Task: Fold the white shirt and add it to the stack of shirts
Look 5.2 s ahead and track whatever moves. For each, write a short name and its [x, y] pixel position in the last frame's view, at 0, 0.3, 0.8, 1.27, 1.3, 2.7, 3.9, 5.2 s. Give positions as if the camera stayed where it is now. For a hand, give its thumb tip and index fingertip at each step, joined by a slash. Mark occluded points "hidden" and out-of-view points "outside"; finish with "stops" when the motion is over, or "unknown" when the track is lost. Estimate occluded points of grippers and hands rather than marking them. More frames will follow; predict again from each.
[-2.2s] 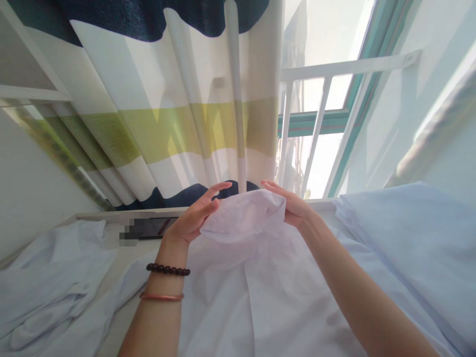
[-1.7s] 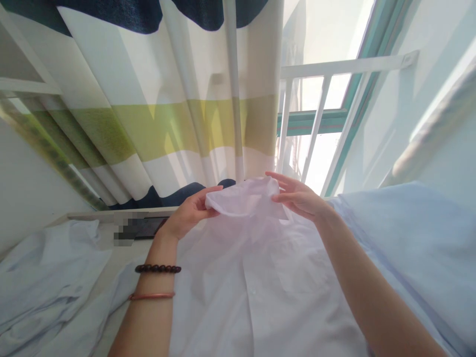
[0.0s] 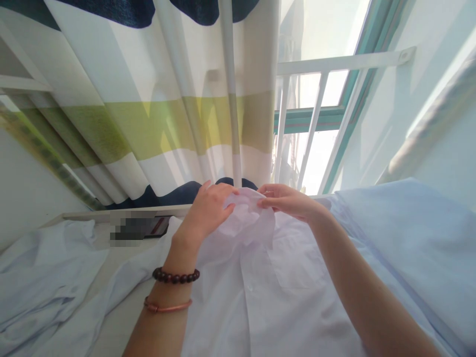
left hand: [233, 203]/[240, 196] [232, 206]/[245, 190] [227, 209]/[225, 206] [242, 231]/[241, 227] [243, 230]/[240, 226] [228, 228]/[233, 218] [217, 192]/[213, 189] [244, 232]/[239, 214]
right hand: [256, 204]/[256, 203] [255, 208]/[254, 203] [262, 194]/[262, 206] [260, 203]/[252, 200] [260, 203]/[253, 200] [262, 227]/[253, 213] [264, 191]/[267, 199] [251, 229]/[252, 213]

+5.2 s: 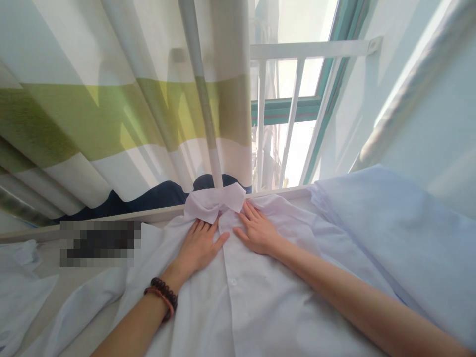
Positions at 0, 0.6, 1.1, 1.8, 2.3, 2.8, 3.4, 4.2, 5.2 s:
white button-up shirt: [232, 283] [235, 300] [248, 308] [250, 311] [245, 311] [264, 299] [244, 300] [252, 312] [253, 290]
left hand: [227, 234]/[221, 215] [220, 236]/[214, 230] [264, 241]/[257, 221] [257, 237]/[250, 217] [257, 243]/[251, 222] [286, 236]/[275, 213] [216, 249]/[221, 235] [236, 285]/[237, 244] [180, 316]/[194, 264]
right hand: [234, 230]/[235, 213] [309, 224]/[306, 224] [349, 246]/[337, 236] [351, 189]/[315, 164] [334, 167]/[329, 181] [379, 130]/[340, 116] [292, 321]/[255, 237] [267, 241]/[261, 211] [297, 209]/[296, 203]

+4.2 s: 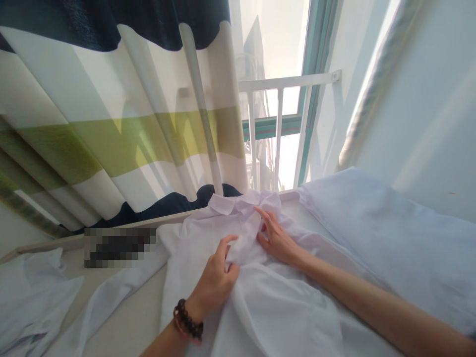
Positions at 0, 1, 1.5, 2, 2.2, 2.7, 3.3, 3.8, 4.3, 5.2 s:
white button-up shirt: [249, 288] [252, 280] [251, 278] [248, 272] [247, 269] [244, 259] [244, 260] [244, 262] stops
left hand: [235, 265]/[236, 236] [193, 289]/[201, 256] [202, 292]/[202, 284] [218, 198]/[215, 205] [218, 201]/[216, 208] [218, 194]/[217, 192] [212, 193]/[212, 191] [223, 203]/[216, 200] [213, 203]/[209, 208] [227, 198]/[226, 191]
right hand: [260, 234]/[254, 209] [286, 208]/[285, 203] [287, 208]/[281, 197] [253, 184]/[254, 184] [253, 189]/[256, 192] [251, 188]/[252, 186] [250, 178]/[248, 172] [246, 190]/[242, 183] [248, 188]/[245, 185] [246, 185]/[247, 186]

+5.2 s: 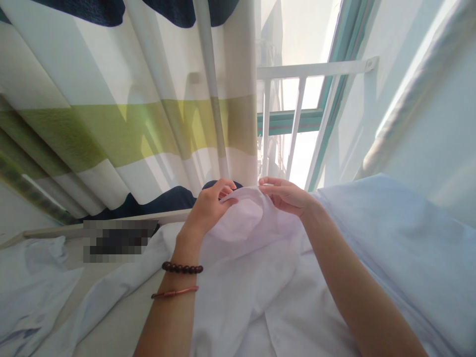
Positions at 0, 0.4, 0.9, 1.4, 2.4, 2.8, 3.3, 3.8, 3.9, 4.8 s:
white button-up shirt: [251, 283] [253, 284] [252, 285] [252, 287] [249, 266] [245, 270] [244, 278] [244, 278] [242, 278] [242, 271]
left hand: [237, 200]/[235, 192] [236, 198]/[233, 200] [243, 204]/[241, 197] [233, 196]/[235, 198] [219, 184]/[216, 187] [223, 210]/[218, 194] [222, 215]/[222, 203] [220, 201]/[221, 201] [222, 201]/[224, 201] [229, 203]/[224, 208]
right hand: [260, 188]/[260, 188] [254, 199]/[247, 200] [260, 190]/[250, 183] [261, 193]/[254, 194] [259, 176]/[259, 176] [244, 216]/[246, 197] [248, 207]/[245, 199] [249, 200]/[247, 203] [250, 200]/[248, 203] [245, 201]/[250, 206]

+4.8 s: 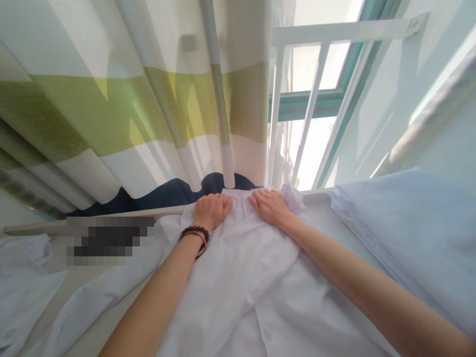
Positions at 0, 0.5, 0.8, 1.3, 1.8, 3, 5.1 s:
white button-up shirt: [245, 278] [245, 276] [247, 283] [245, 277] [246, 287] [259, 350] [240, 342]
left hand: [231, 199]/[225, 204] [228, 184]/[226, 190] [232, 190]/[231, 183] [231, 188]/[231, 184] [225, 195]/[228, 196] [176, 331]/[187, 305] outside/[72, 320]
right hand: [250, 197]/[254, 202] [250, 184]/[252, 190] [246, 185]/[250, 178] [244, 182]/[244, 183] [248, 196]/[244, 197] [271, 257]/[268, 233] outside

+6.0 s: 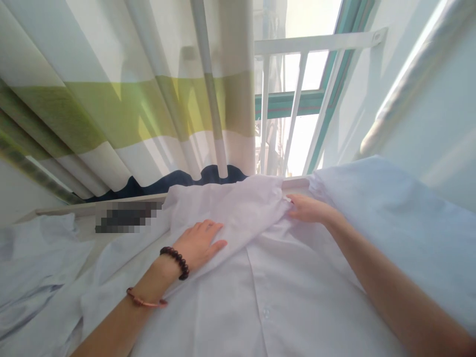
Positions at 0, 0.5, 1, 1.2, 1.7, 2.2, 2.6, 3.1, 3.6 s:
white button-up shirt: [249, 273] [247, 269] [247, 257] [246, 249] [252, 245] [252, 247] [253, 240] [255, 241] [250, 255]
left hand: [225, 238]/[222, 225] [212, 241]/[213, 224] [262, 183]/[271, 185] [270, 177]/[276, 182] [278, 165]/[279, 166] [270, 184]/[275, 185] [287, 167]/[285, 170] [284, 187]/[288, 175] [282, 188]/[286, 178]
right hand: [291, 211]/[285, 204] [287, 213]/[288, 208] [305, 209]/[302, 210] [297, 210]/[295, 210] [314, 205]/[312, 204] [295, 214]/[297, 216] [316, 190]/[312, 193] [314, 193]/[310, 199] [292, 207]/[291, 203]

